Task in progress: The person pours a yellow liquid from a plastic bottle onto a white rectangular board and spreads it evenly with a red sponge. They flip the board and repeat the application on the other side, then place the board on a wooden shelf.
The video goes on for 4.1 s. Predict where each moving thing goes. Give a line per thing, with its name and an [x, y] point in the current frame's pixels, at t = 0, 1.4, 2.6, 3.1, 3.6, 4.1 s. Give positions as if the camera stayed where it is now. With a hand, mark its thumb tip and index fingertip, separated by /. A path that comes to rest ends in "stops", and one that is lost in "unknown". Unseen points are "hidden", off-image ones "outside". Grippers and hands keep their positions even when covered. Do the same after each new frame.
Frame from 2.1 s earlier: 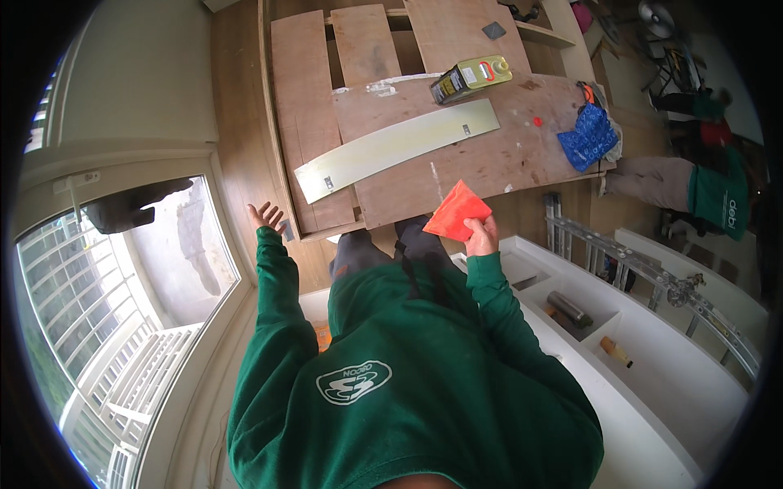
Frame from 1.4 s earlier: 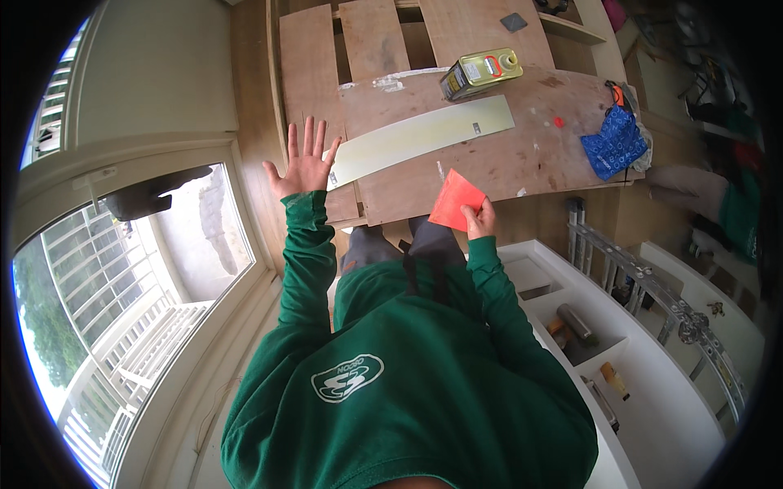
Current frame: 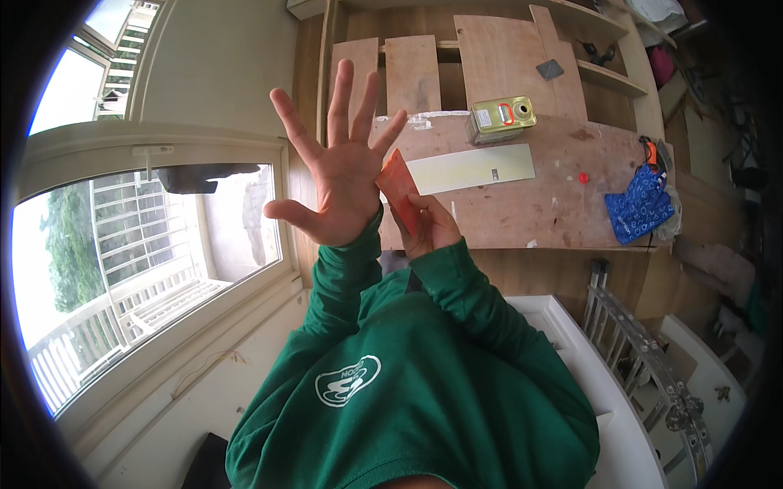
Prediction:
red plastic spreader: [398, 189] [462, 169] [417, 209] [402, 219] [400, 224] [406, 218]
left hand: [247, 222]/[271, 95] [224, 237]/[258, 123] [243, 172]/[309, 104] [235, 184]/[304, 100] [237, 179]/[300, 91] [235, 182]/[296, 88]
right hand: [418, 196]/[402, 190] [477, 180]/[463, 167] [445, 210]/[425, 194] [427, 219]/[403, 195] [421, 220]/[394, 195] [426, 210]/[399, 189]

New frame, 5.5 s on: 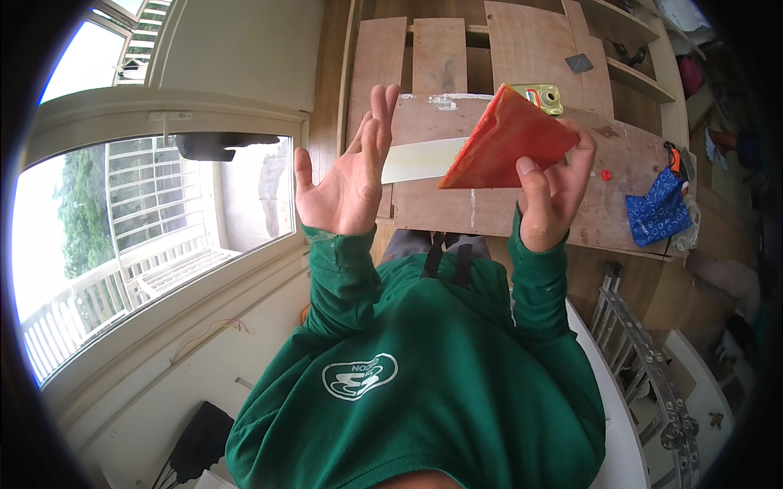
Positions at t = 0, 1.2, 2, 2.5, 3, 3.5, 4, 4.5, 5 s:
red plastic spreader: [505, 143] [427, 180] [407, 221] [401, 218] [402, 207] [400, 206] [405, 200] [525, 253] [556, 179]
left hand: [297, 142]/[372, 99] [220, 195]/[294, 92] [210, 189]/[279, 74] [207, 191]/[279, 68] [202, 180]/[258, 65] [207, 180]/[261, 66] [210, 183]/[282, 70] [218, 158]/[298, 89] [354, 198]/[336, 189]
right hand: [526, 164]/[554, 114] [451, 180]/[461, 150] [429, 220]/[427, 176] [424, 217]/[423, 175] [426, 206]/[427, 165] [422, 202]/[425, 163] [428, 202]/[435, 156] [529, 233]/[490, 165] [564, 184]/[570, 174]

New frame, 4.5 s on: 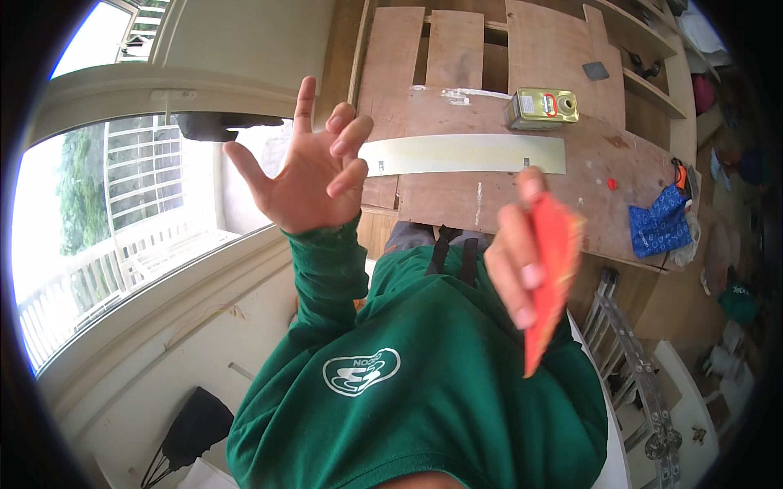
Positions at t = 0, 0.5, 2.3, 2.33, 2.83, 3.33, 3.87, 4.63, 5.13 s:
red plastic spreader: [552, 275] [566, 186] [553, 171] [552, 171] [572, 173] [571, 172] [559, 178] [572, 173] [571, 169]
left hand: [229, 148]/[320, 77] [360, 188]/[342, 177] [483, 166]/[490, 149] stops
right hand: [556, 255]/[528, 184] [573, 192]/[579, 182] [546, 178]/[551, 166] [545, 179]/[550, 167] [572, 176]/[577, 171] [567, 181]/[572, 171] [556, 185]/[562, 181] [571, 176]/[575, 171] [570, 173]/[574, 168]

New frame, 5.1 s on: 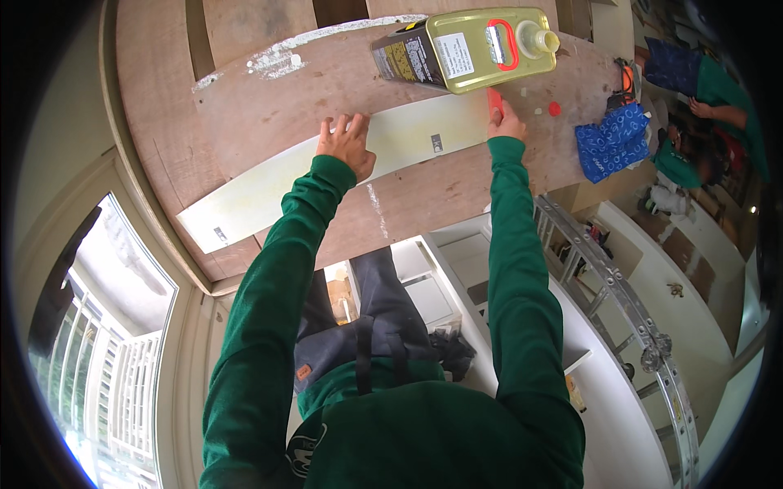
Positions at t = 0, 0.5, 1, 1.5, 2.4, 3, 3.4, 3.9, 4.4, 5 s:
red plastic spreader: [494, 103] [445, 109] [502, 139] [482, 150] [487, 138] [487, 141] [508, 161] [526, 174] [526, 181] [499, 126]
left hand: [364, 152]/[362, 118] [360, 150]/[362, 117] [359, 151]/[362, 116] [357, 150]/[361, 113] [353, 151]/[360, 112] [355, 151]/[360, 113] [358, 150]/[360, 114] [423, 156]/[420, 106] [446, 152]/[461, 98] [446, 159]/[458, 104]
right hand: [495, 110]/[498, 100] [453, 126]/[455, 111] [505, 146]/[507, 137] [493, 166]/[490, 150] [483, 155]/[488, 139] [487, 160]/[490, 140] [514, 161]/[515, 149] [540, 182]/[539, 166] [538, 185]/[537, 174] [518, 141]/[510, 127]

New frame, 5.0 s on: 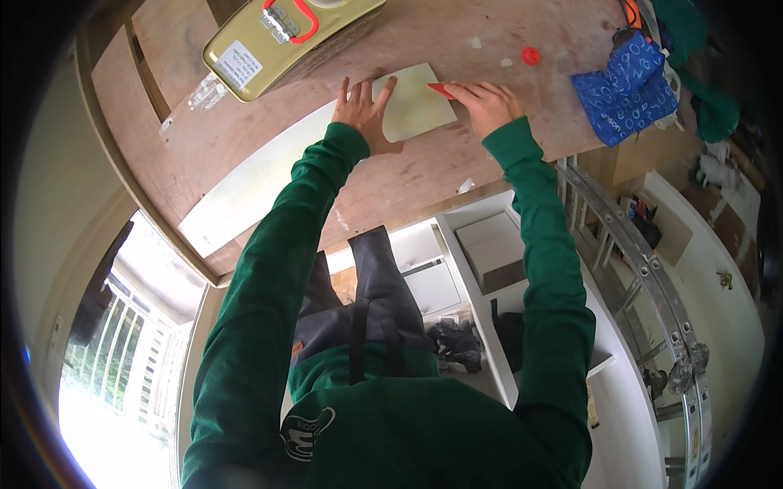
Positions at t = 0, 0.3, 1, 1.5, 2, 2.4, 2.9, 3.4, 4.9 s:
red plastic spreader: [442, 90] [445, 115] [460, 132] [453, 115] [473, 188] [403, 222] [339, 222] [267, 229] [235, 249]
left hand: [396, 140]/[391, 78] [396, 144]/[386, 83] [394, 149]/[386, 90] [395, 148]/[382, 91] [391, 138]/[367, 84] [219, 248]/[210, 250] [219, 270]/[237, 255] [219, 259]/[237, 238] [197, 303]/[204, 271]
right hand: [473, 104]/[455, 89] [474, 125]/[455, 111] [487, 133]/[471, 124] [480, 123]/[461, 112] [487, 198]/[481, 181] [413, 230]/[411, 212] [352, 228]/[343, 216] [280, 232]/[269, 224] [229, 240]/[226, 230]

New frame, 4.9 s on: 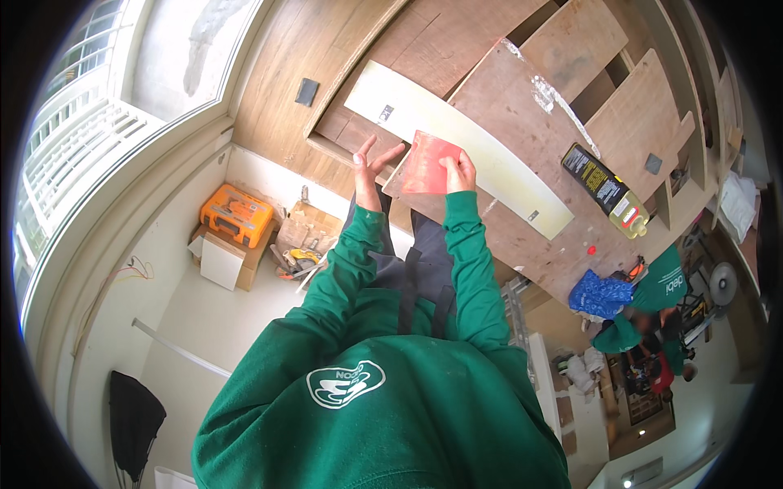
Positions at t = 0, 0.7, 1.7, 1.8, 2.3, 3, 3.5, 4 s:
red plastic spreader: [428, 165] [415, 111] [474, 117] [475, 116] [478, 109] [431, 90] [486, 168] [517, 197]
long white laminate board: [477, 147] [477, 147] [495, 129] [496, 130] [463, 88] [504, 118] [489, 109] [488, 128]
left hand: [355, 155]/[376, 136] [345, 122]/[374, 125] [410, 55]/[438, 43] [410, 57]/[437, 44] [409, 69]/[433, 43] [416, 105]/[424, 62] [414, 97]/[441, 68] [428, 89]/[453, 91]
right hand: [443, 159]/[441, 147] [421, 107]/[430, 105] [488, 119]/[494, 114] [488, 119]/[494, 115] [492, 111]/[496, 104] [440, 105]/[446, 75] [498, 189]/[507, 167] [520, 210]/[528, 201]

